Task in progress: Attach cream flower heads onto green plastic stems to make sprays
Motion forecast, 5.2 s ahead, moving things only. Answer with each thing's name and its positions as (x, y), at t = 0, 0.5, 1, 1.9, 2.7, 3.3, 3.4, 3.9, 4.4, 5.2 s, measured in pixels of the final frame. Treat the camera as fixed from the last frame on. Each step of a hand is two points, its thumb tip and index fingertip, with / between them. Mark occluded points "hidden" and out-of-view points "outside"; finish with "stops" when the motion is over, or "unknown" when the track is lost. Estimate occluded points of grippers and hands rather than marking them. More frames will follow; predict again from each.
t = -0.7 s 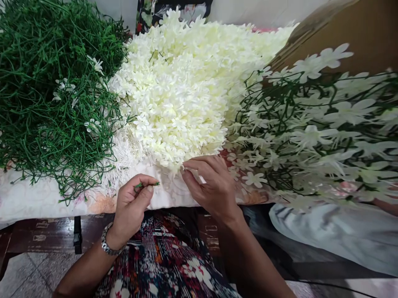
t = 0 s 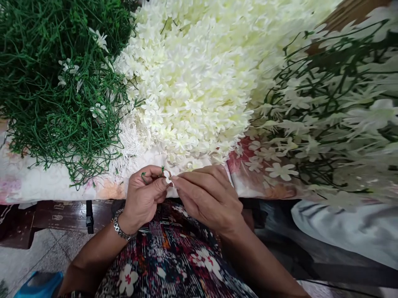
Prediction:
green plastic branched stem: (151, 175) (123, 184) (123, 189) (139, 201) (136, 194) (137, 193) (140, 193) (141, 194) (144, 195) (141, 192)
cream flower head: (169, 178) (142, 189) (142, 192) (156, 196) (154, 195) (157, 194) (159, 192) (168, 193) (167, 191) (164, 185)
white plastic stamen: hidden hidden (162, 185) (157, 191) (156, 189) (168, 195) (167, 193) (178, 192) (171, 191) hidden
left hand: (173, 180)/(167, 177) (140, 188)/(138, 184) (140, 192)/(140, 190) (152, 197)/(158, 194) (153, 194)/(154, 192) (156, 194)/(157, 193) (157, 194)/(158, 192) (156, 191)/(160, 191) (159, 190)/(160, 193) (158, 186)/(160, 189)
right hand: (179, 187)/(172, 183) (172, 180)/(167, 179) (168, 192)/(166, 193) (165, 197)/(159, 197) (162, 200)/(157, 197) (161, 202)/(156, 187) (165, 199)/(159, 190) (178, 196)/(176, 197) (174, 194)/(169, 194) (169, 188)/(167, 188)

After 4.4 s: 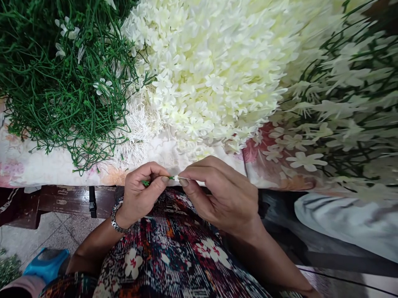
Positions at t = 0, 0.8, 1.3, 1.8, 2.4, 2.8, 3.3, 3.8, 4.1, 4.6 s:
green plastic branched stem: (151, 181) (148, 179) (146, 180) (150, 179) (150, 187) (153, 182) (154, 183) (158, 177) (176, 178) (135, 184)
cream flower head: (177, 178) (173, 171) (169, 171) (175, 176) (177, 177) (178, 174) (184, 187) (160, 214) (165, 212) (138, 223)
cream flower head: hidden hidden hidden hidden hidden hidden hidden (205, 156) (204, 162) (154, 167)
left hand: (168, 177)/(169, 180) (167, 173)/(168, 176) (165, 172)/(167, 176) (167, 176)/(168, 180) (169, 177)/(172, 182) (170, 177)/(174, 177) (154, 164)/(164, 163) (175, 160)/(178, 158) (192, 166)/(198, 154) (147, 168)/(150, 170)
right hand: (185, 181)/(180, 180) (178, 175)/(177, 175) (175, 176)/(172, 176) (188, 183)/(183, 176) (186, 180)/(179, 180) (188, 179)/(181, 179) (193, 192)/(186, 184) (210, 157)/(206, 157) (212, 166)/(210, 163) (173, 160)/(167, 154)

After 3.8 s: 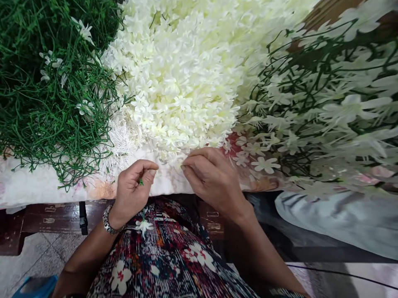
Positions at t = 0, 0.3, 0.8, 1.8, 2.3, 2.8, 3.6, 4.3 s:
green plastic branched stem: (141, 189) (158, 189) (121, 198) (113, 190) (115, 190) (122, 188) (127, 193) (126, 191)
cream flower head: (144, 226) (149, 223) (124, 237) (116, 232) (122, 228) (128, 229) stops
cream flower head: (183, 166) (181, 173) (137, 179) (126, 172) (129, 172) (140, 173) (146, 175) (144, 175)
left hand: (155, 172)/(159, 170) (171, 177)/(176, 166) (131, 181)/(135, 183) (124, 175)/(128, 174) (128, 175)/(129, 172) (136, 174)/(138, 171) (141, 179)/(143, 179) (140, 176)/(141, 175)
right hand: (188, 167)/(184, 167) (189, 176)/(185, 174) (154, 172)/(148, 167) (155, 168)/(155, 173) (156, 171)/(156, 173) (153, 178)/(148, 180) (153, 176)/(150, 176) (155, 178)/(148, 175)

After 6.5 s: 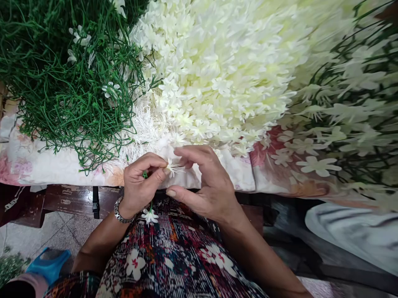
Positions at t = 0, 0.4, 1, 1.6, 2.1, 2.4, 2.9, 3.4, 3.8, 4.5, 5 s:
green plastic branched stem: (147, 180) (154, 178) (168, 179) (163, 186) (164, 183) (164, 183) (164, 184) (161, 186) (164, 184) (168, 180) (168, 179)
cream flower head: (149, 216) (151, 221) (169, 223) (157, 224) (162, 219) (162, 218) (164, 219) (158, 220) (159, 217) (162, 215) (163, 214)
cream flower head: (169, 169) (176, 170) (183, 169) (182, 167) (178, 166) (179, 164) (176, 163) (178, 168) (182, 171) (182, 169) (180, 167)
white plastic stamen: (177, 167) (180, 170) hidden hidden hidden hidden hidden (186, 167) hidden hidden hidden
left hand: (168, 170)/(169, 172) (170, 172)/(175, 171) (178, 172)/(185, 170) (176, 171)/(182, 171) (177, 169)/(183, 171) (176, 168)/(182, 173) (173, 166)/(180, 172) (173, 168)/(178, 172) (177, 171)/(182, 172) (176, 172)/(183, 174) (176, 171)/(182, 178)
right hand: (169, 187)/(174, 156) (184, 175)/(180, 172) (189, 176)/(187, 174) (192, 174)/(188, 172) (190, 172)/(185, 172) (186, 170)/(184, 171) (181, 170)/(180, 170) (185, 182)/(184, 161) (192, 177)/(186, 172) (190, 175)/(185, 174) (186, 174)/(181, 172)

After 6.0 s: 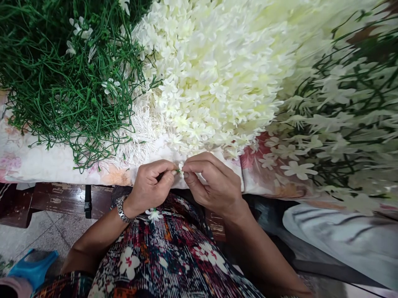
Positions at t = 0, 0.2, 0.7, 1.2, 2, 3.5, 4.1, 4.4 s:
green plastic branched stem: (163, 177) (162, 176) (162, 177) (151, 194) (169, 184) hidden hidden hidden
cream flower head: (154, 214) (154, 214) (155, 213) (142, 223) (162, 213) hidden hidden hidden
left hand: (173, 173)/(178, 180) (172, 172)/(177, 180) (170, 172)/(174, 181) (172, 171)/(174, 174) (175, 174)/(184, 173) (155, 168)/(159, 152) (126, 165)/(134, 155) (127, 152)/(132, 139)
right hand: (186, 174)/(183, 172) (184, 174)/(180, 172) (180, 174)/(178, 173) (206, 179)/(209, 162) (194, 178)/(193, 175) unknown

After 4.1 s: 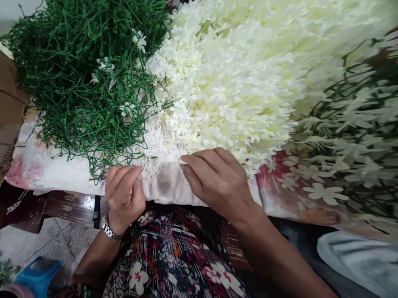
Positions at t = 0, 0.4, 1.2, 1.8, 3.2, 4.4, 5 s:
white plastic stamen: hidden hidden hidden (168, 179) hidden (206, 199) (198, 204)
left hand: (138, 178)/(147, 170) (140, 166)/(145, 154) (151, 168)/(160, 166) (148, 182)/(156, 175) (177, 180)/(175, 178) (190, 196)/(188, 192) (185, 199)/(189, 193)
right hand: (187, 164)/(182, 160) (157, 157)/(159, 161) (168, 166)/(166, 165) (184, 180)/(179, 179) (207, 189)/(198, 186) (197, 199)/(201, 198) (190, 203)/(195, 201)

